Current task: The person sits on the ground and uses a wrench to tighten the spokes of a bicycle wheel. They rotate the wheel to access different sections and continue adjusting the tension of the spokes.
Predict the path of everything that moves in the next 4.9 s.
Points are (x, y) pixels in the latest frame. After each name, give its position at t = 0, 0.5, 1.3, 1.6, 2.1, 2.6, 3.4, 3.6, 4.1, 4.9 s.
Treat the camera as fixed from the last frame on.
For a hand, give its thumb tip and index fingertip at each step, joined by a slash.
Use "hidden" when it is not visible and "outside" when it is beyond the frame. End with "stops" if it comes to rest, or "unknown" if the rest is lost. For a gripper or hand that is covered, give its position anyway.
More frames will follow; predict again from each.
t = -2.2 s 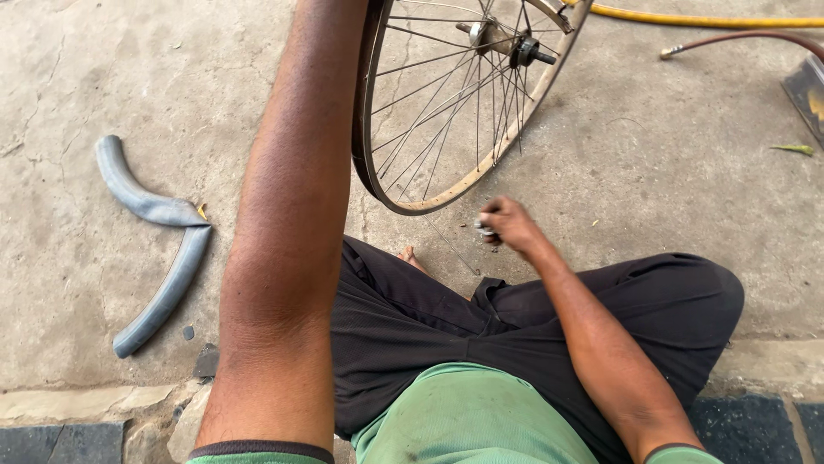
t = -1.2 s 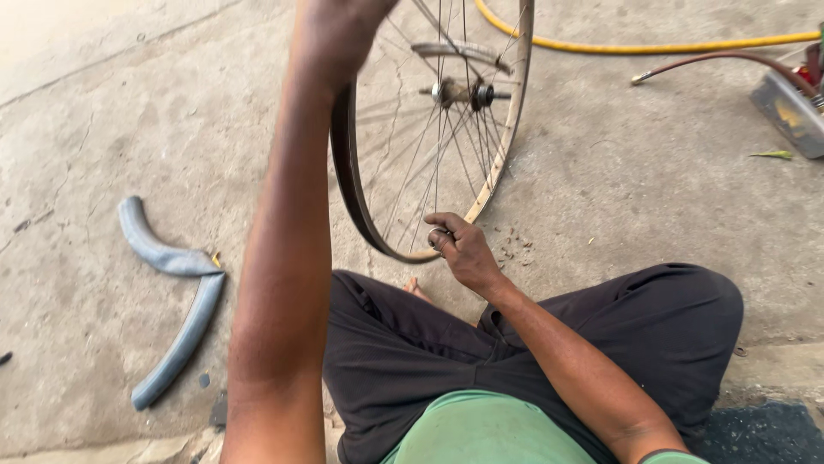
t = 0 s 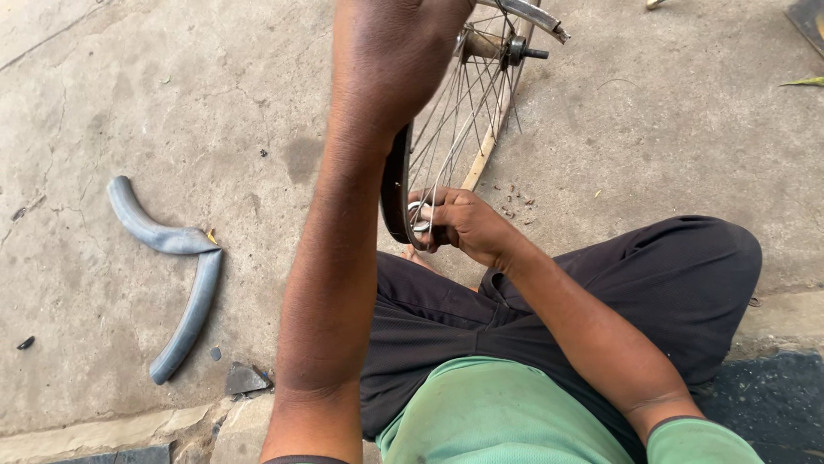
broken spoked bicycle wheel: (470, 71) (468, 73) (474, 73) (474, 73) (471, 74) (470, 74) (471, 75) (479, 72) (530, 65) (537, 30)
left hand: outside/(453, 3) outside outside outside/(461, 1) outside outside outside outside outside (578, 92)/(511, 1)
right hand: (428, 208)/(412, 201) (427, 213)/(407, 204) (413, 215)/(405, 201) (423, 218)/(401, 204) (414, 212)/(402, 207) (418, 214)/(400, 201) (431, 217)/(417, 213) (425, 217)/(429, 219) (472, 224)/(483, 205) (535, 201)/(534, 211)

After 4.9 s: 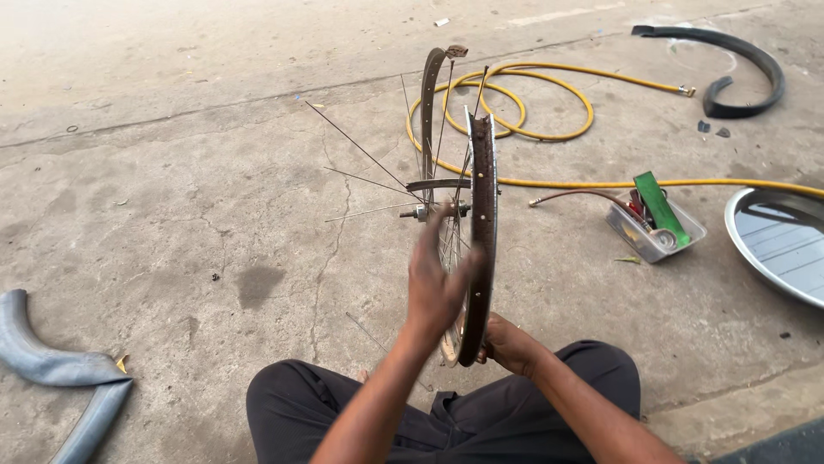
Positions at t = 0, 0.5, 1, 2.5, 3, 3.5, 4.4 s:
broken spoked bicycle wheel: (457, 210) (449, 210) (475, 214) (422, 206) (453, 206) (439, 206) (445, 213)
left hand: (489, 235)/(448, 192) (474, 296)/(443, 249) (461, 319)/(442, 282) (419, 318)/(426, 328) (463, 277)/(433, 221) (468, 260)/(435, 210) (457, 270)/(429, 225)
right hand: (462, 325)/(461, 334) (440, 329)/(434, 328) (435, 334)/(434, 331) (431, 323)/(409, 314) (435, 333)/(428, 332) (436, 323)/(428, 326) (424, 325)/(415, 324)

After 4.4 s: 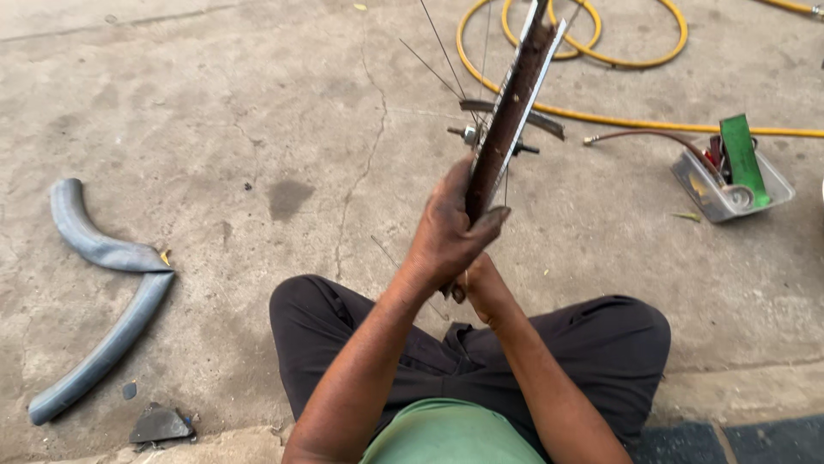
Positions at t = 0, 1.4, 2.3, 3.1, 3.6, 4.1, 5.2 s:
broken spoked bicycle wheel: (496, 142) (474, 148) (463, 148) (466, 147) (478, 149) (476, 151) (470, 152)
left hand: (498, 210)/(474, 154) (471, 216)/(449, 162) (457, 216)/(438, 164) (456, 231)/(439, 175) (464, 238)/(447, 182) (468, 240)/(447, 187) (459, 245)/(443, 189)
right hand: (450, 261)/(440, 259) (421, 272)/(420, 266) (425, 269)/(416, 266) (429, 269)/(425, 275) (432, 279)/(423, 279) (423, 284)/(414, 259) (427, 286)/(418, 283)

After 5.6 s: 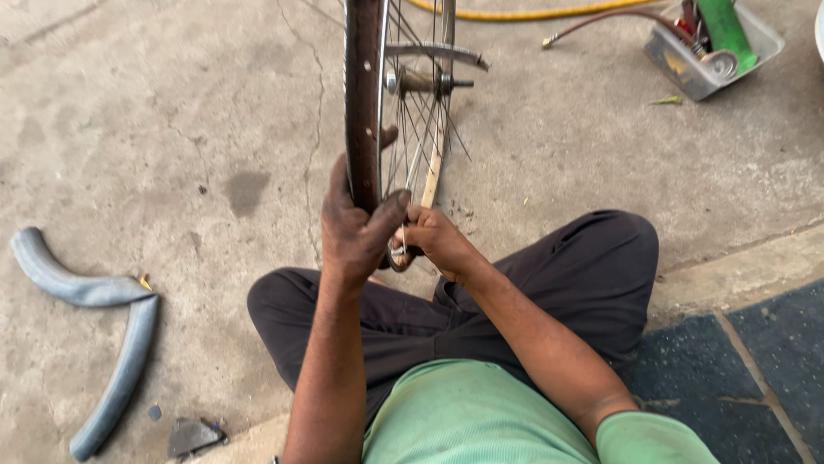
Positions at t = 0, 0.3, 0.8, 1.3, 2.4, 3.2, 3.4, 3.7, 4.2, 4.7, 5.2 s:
broken spoked bicycle wheel: (402, 90) (400, 99) (402, 106) (410, 106) (410, 100) (408, 101) (405, 102) (409, 100) (401, 102) (349, 111) (361, 138)
round silver spoke wrench: (398, 245) (396, 243) (398, 254) (401, 261) (399, 250) (400, 259) (393, 254) (394, 245) (394, 247) (364, 226) (429, 221)
left hand: (408, 191)/(377, 134) (407, 197)/(377, 136) (410, 198)/(380, 139) (416, 202)/(385, 145) (412, 204)/(381, 148) (410, 202)/(355, 147) (397, 195)/(368, 163) (375, 206)/(380, 154) (352, 215)/(374, 168) (273, 203)/(328, 166) (332, 238)/(375, 232)
right hand: (396, 235)/(392, 234) (404, 229)/(395, 234) (404, 241)/(396, 244) (390, 243)/(396, 246) (406, 239)/(394, 230) (380, 248)/(385, 244) (383, 238)/(381, 238) (403, 241)/(381, 221) (396, 244)/(379, 237) (350, 234)/(367, 224) (424, 228)/(432, 219)

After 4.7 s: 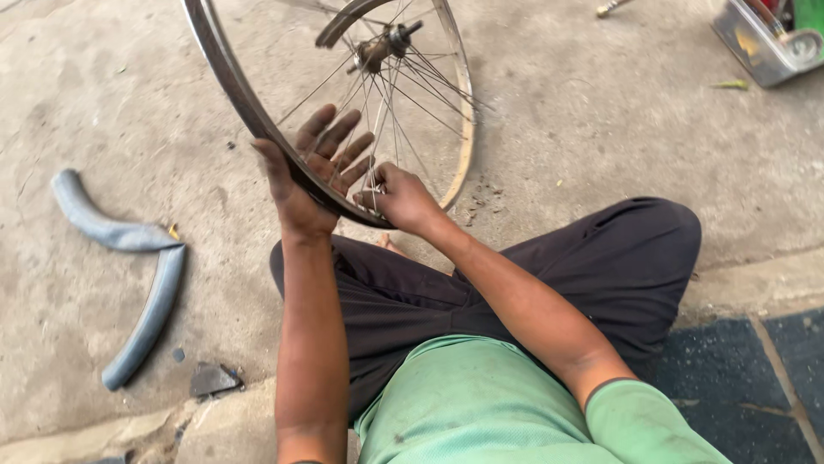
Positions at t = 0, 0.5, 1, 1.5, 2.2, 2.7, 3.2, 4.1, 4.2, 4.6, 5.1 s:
broken spoked bicycle wheel: (367, 64) (378, 96) stops
round silver spoke wrench: (377, 192) (444, 189) (455, 195) (459, 189) stops
left hand: (283, 163)/(342, 125) (344, 202)/(388, 197) (432, 199)/(431, 181) (452, 191)/(434, 193) (446, 198)/(448, 190) (458, 187)/(448, 190) (454, 196)/(451, 190) (453, 199)/(451, 188) (453, 196)/(452, 187) (462, 191)/(452, 191) (459, 195)/(450, 194)
right hand: (362, 199)/(380, 189) (439, 196)/(447, 188) (454, 189)/(460, 178) (464, 167)/(470, 165) (461, 178)/(463, 172) (474, 181)/(467, 173) (471, 176)/(467, 169) (466, 183)/(464, 173) (468, 189)/(465, 179) (469, 186)/(463, 176) (476, 189)/(470, 177)

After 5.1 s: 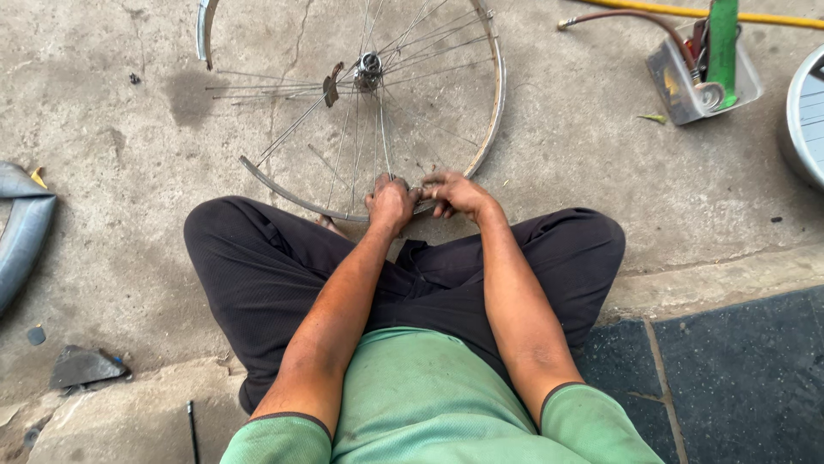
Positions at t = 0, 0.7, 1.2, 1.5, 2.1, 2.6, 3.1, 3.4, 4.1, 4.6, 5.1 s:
right hand: (436, 191)/(428, 177) (430, 183)/(424, 179) (422, 187)/(419, 176) (424, 185)/(421, 178) (420, 187)/(414, 179) (424, 185)/(420, 177) (426, 175)/(423, 165) (422, 185)/(416, 179) (429, 185)/(420, 175) stops

